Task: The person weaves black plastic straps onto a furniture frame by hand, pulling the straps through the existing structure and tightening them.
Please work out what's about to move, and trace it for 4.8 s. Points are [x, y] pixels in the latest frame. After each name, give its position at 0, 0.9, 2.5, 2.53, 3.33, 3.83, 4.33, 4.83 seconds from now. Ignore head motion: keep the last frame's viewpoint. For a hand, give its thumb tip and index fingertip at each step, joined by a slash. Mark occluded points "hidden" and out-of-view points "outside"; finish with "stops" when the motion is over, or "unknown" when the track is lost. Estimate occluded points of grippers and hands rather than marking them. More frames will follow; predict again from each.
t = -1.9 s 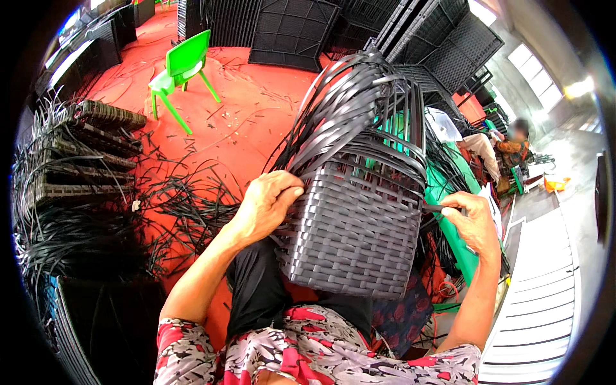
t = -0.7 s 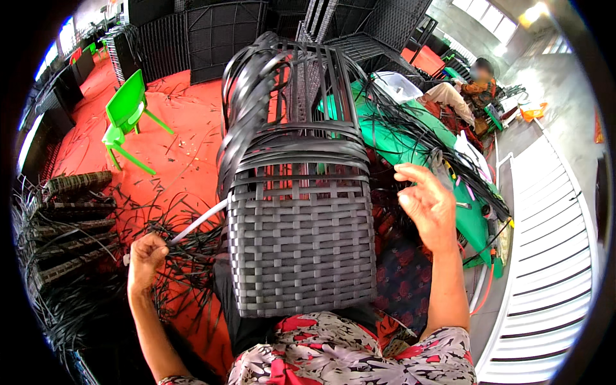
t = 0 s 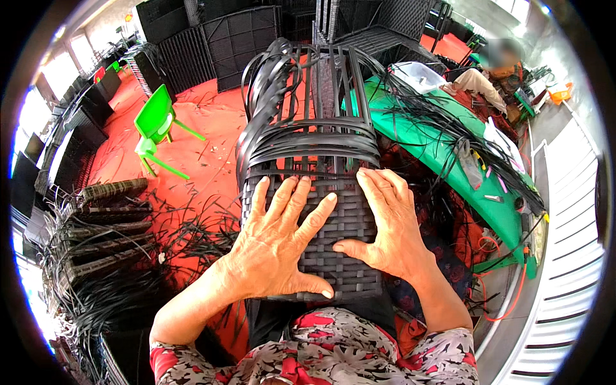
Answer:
black woven furniture frame: [310, 168] [310, 167] [290, 159] [291, 159] [321, 186] [311, 220] [311, 217] [311, 211]
black plastic strap: hidden [346, 150] [301, 164] [299, 165] [330, 196] [355, 304] stops
left hand: [330, 289]/[328, 193] [288, 172]/[291, 167] [268, 214]/[237, 181] [268, 206]/[241, 175] [324, 246]/[316, 206] [296, 339]/[315, 328] [296, 340]/[320, 331] [282, 354]/[292, 326]
right hand: [336, 247]/[363, 176] [402, 160]/[394, 149] [278, 169]/[258, 152] [278, 168]/[259, 151] [315, 214]/[304, 196] [372, 71]/[343, 81] [309, 42]/[302, 61] [301, 26]/[292, 40]

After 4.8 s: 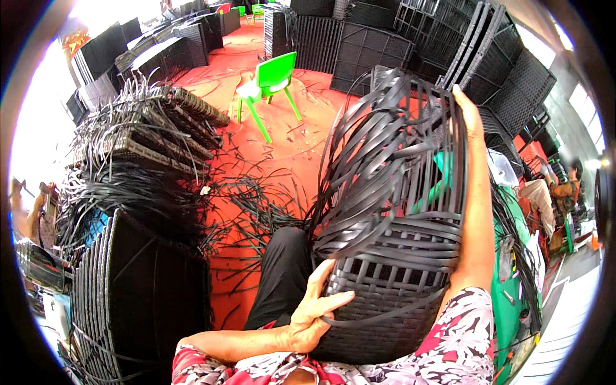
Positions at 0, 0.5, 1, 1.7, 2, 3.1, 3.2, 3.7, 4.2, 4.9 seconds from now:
black woven furniture frame: [397, 221] [397, 216] [390, 175] [398, 150] [386, 141] [389, 150] [386, 151] [412, 152] [419, 176] [409, 203]
small green plastic chair: [270, 86] [270, 86] [270, 86] [270, 86] [270, 82] [242, 121] [231, 124] [239, 129] stops
left hand: [330, 318]/[354, 297] [352, 254]/[345, 228] [328, 206]/[331, 192] [247, 102]/[246, 93] [260, 85]/[256, 79] [205, 104]/[203, 99] [197, 112]/[195, 107] [340, 194]/[337, 172] [366, 229]/[345, 196] [357, 266]/[335, 230]
right hand: [451, 85]/[440, 91] [475, 98]/[472, 101] [349, 195]/[378, 163] [410, 182]/[412, 162] [412, 182]/[412, 152] [426, 162]/[427, 143] [420, 162]/[424, 145] [383, 157]/[388, 144] [467, 220]/[460, 211] [456, 256]/[444, 253]

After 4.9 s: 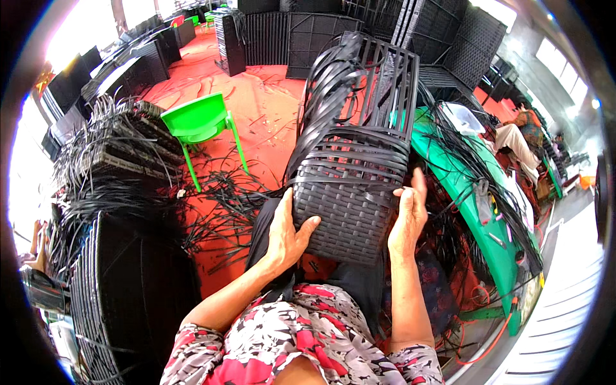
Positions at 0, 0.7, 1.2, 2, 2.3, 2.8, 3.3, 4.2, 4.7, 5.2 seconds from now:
black plastic strap: [351, 183] [355, 196] [336, 149] [349, 210] [391, 195] [409, 231] [282, 198] [389, 248] [397, 188] [398, 196]
left hand: [317, 219]/[290, 188] [310, 194]/[302, 192] [313, 139]/[302, 134] [243, 189]/[231, 171] [338, 245]/[332, 237] [354, 236]/[341, 227] [329, 265]/[328, 258] [343, 222]/[353, 210] [358, 196]/[365, 181] [363, 188]/[377, 177]
right hand: [411, 188]/[400, 189] [397, 222]/[401, 202] [346, 195]/[346, 165] [437, 236]/[430, 173] [427, 250]/[434, 245] [463, 257]/[464, 251] [440, 251]/[444, 222] [405, 269]/[404, 258] [412, 218]/[415, 209] [399, 215]/[403, 215]

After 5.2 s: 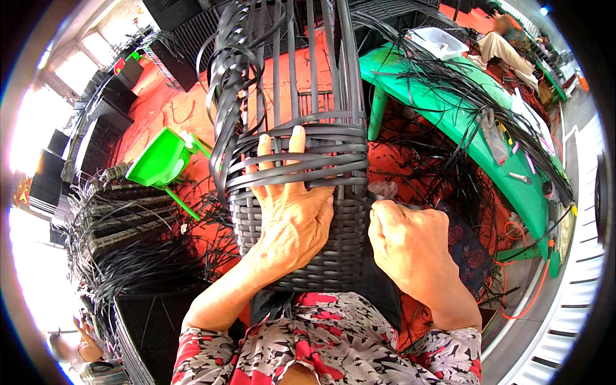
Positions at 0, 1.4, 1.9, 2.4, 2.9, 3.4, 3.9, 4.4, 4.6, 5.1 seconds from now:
black woven furniture frame: [298, 144] [289, 151] [279, 152] [286, 148] [276, 154] [280, 151] [281, 143] [282, 144] [283, 140] [249, 170]
black plastic strap: [369, 197] [303, 189] [280, 196] [273, 185] [252, 178] [271, 190] [269, 185] [265, 186] [257, 179] [226, 170]
left hand: [322, 197]/[336, 177] [283, 186]/[286, 177] [261, 200]/[263, 193] [270, 188]/[268, 188] [238, 185]/[239, 179] [255, 201]/[246, 192] [263, 186]/[249, 178] [255, 186]/[249, 190] [249, 183]/[246, 183] [206, 186]/[221, 187]
right hand: [377, 220]/[383, 221] [315, 194]/[312, 185] [293, 199]/[293, 191] [280, 188]/[280, 184] [264, 189]/[263, 178] [283, 199]/[277, 188] [279, 192]/[273, 185] [273, 190]/[267, 184] [267, 182]/[262, 175] [242, 177]/[242, 168]

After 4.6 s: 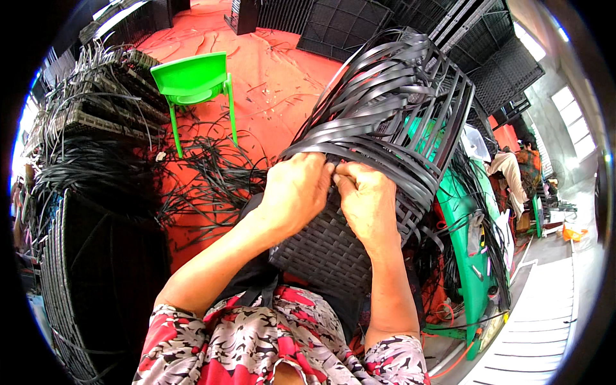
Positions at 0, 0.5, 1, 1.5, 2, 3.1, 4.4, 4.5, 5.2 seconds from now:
black woven furniture frame: [380, 156] [355, 162] [369, 157] [366, 163] [368, 164] [381, 175] [379, 174] [380, 174] [389, 185]
black plastic strap: [333, 168] [335, 148] [349, 167] [339, 163] [332, 169] [377, 181] [398, 195] [399, 195] [346, 184]
left hand: [324, 167]/[318, 165] [311, 148]/[317, 157] [316, 171]/[328, 160] [337, 173]/[353, 170] [333, 173]/[335, 174] [302, 173]/[309, 168] [323, 165]/[331, 160] [322, 164]/[329, 160] [238, 139]/[238, 138]
right hand: [341, 177]/[339, 168] [342, 162]/[342, 154] [355, 177]/[347, 165] [339, 165]/[342, 165] [332, 162]/[339, 161] [448, 227]/[436, 219] [494, 267]/[498, 261] [494, 268]/[498, 263] [479, 267]/[484, 251]

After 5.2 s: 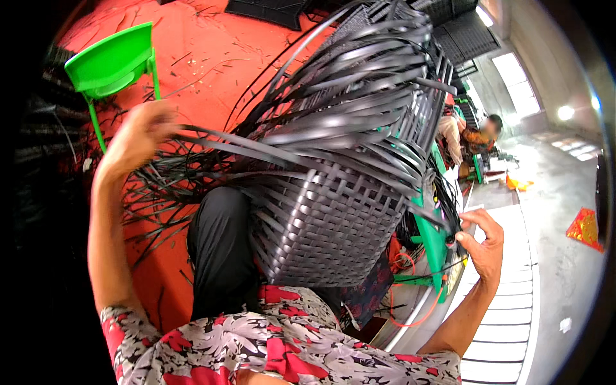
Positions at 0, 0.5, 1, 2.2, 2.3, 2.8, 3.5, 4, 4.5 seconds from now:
black woven furniture frame: [356, 159] [347, 160] [342, 148] [326, 149] [336, 146] [322, 119] [321, 129] [328, 129] [324, 120]
black plastic strap: [322, 171] [237, 166] hidden hidden hidden hidden hidden hidden hidden
left hand: [170, 130]/[170, 129] [142, 152]/[141, 148] [280, 175]/[282, 156] [242, 175]/[251, 164] [245, 191]/[249, 172] [325, 224]/[351, 179] [302, 239]/[311, 199] [335, 205]/[359, 201] [328, 185]/[348, 178]
right hand: [459, 235]/[462, 221] [382, 226]/[390, 213] [375, 218]/[377, 205] [357, 225]/[376, 202] [377, 230]/[395, 213] [335, 255]/[369, 215] [339, 259]/[354, 223] [378, 210]/[393, 203] [362, 199]/[365, 191]

